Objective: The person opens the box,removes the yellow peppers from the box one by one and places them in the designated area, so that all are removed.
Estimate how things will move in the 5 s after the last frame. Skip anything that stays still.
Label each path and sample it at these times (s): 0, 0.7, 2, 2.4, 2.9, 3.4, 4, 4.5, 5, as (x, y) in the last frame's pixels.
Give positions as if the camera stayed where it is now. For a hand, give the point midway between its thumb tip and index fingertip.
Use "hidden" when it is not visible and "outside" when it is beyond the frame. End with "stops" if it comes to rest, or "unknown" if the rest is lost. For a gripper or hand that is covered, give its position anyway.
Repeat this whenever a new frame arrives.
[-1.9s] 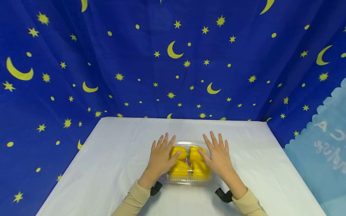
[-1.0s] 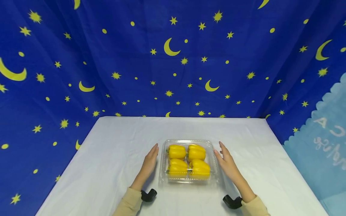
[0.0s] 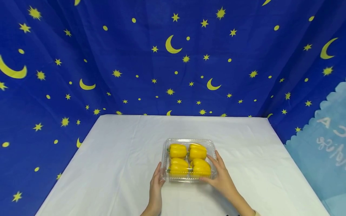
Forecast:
clear plastic box lid: (189, 158) (189, 158) (188, 150) (190, 134) (189, 118) (187, 124) (187, 128) stops
left hand: (159, 166) (162, 174) (163, 171) (165, 168) (165, 167) stops
right hand: (202, 167) (200, 173) (200, 163) (207, 138) (211, 114) (205, 123) (205, 127) (210, 127) (199, 157)

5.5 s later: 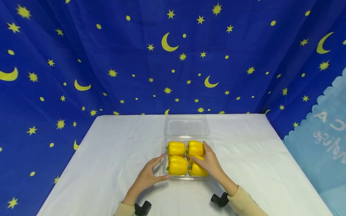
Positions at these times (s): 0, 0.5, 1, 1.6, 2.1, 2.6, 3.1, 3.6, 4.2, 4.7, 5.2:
yellow bell pepper: (196, 149) (196, 149) (196, 148) (203, 135) (221, 129) (233, 131) (234, 136) (233, 142) (230, 145) stops
right hand: (196, 149) (194, 147) (194, 146) (203, 134) (221, 127) (233, 128) (235, 135) (233, 140) (231, 144) stops

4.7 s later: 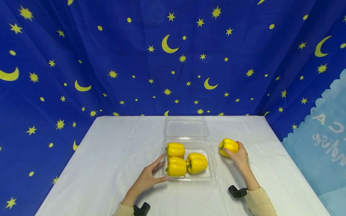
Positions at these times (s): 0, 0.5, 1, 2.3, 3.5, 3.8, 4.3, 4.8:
yellow bell pepper: (197, 163) (197, 163) (197, 163) (197, 163) (195, 160) (198, 155) (209, 146) (227, 141)
right hand: (230, 146) (231, 145) (220, 145) (194, 158) (194, 157) (197, 152) (209, 142) (227, 138)

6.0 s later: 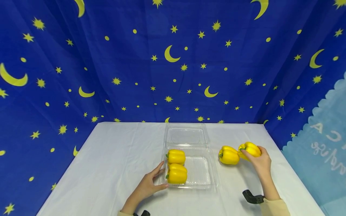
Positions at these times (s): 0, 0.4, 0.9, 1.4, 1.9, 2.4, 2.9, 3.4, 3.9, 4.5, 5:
yellow bell pepper: (250, 151) (251, 156) (251, 158) (251, 158) (250, 157) (252, 159) stops
right hand: (250, 149) (253, 154) (252, 156) (252, 155) (248, 151) (218, 148) (185, 160) (174, 170) stops

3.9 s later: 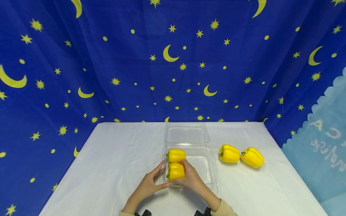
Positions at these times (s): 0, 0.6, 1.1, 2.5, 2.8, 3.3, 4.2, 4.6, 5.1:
yellow bell pepper: (177, 172) (176, 172) (177, 171) (203, 153) (214, 153) (225, 155) (234, 169) (234, 174) (234, 174)
right hand: (173, 172) (172, 172) (173, 170) (201, 152) (212, 151) (224, 152) (233, 166) (232, 171) (231, 172)

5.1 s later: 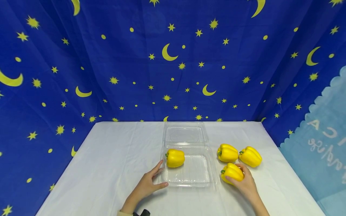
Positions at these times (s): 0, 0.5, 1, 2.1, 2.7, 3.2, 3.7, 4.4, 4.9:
right hand: (230, 171) (230, 172) (233, 165) (194, 152) (177, 153) (171, 155) (169, 157) stops

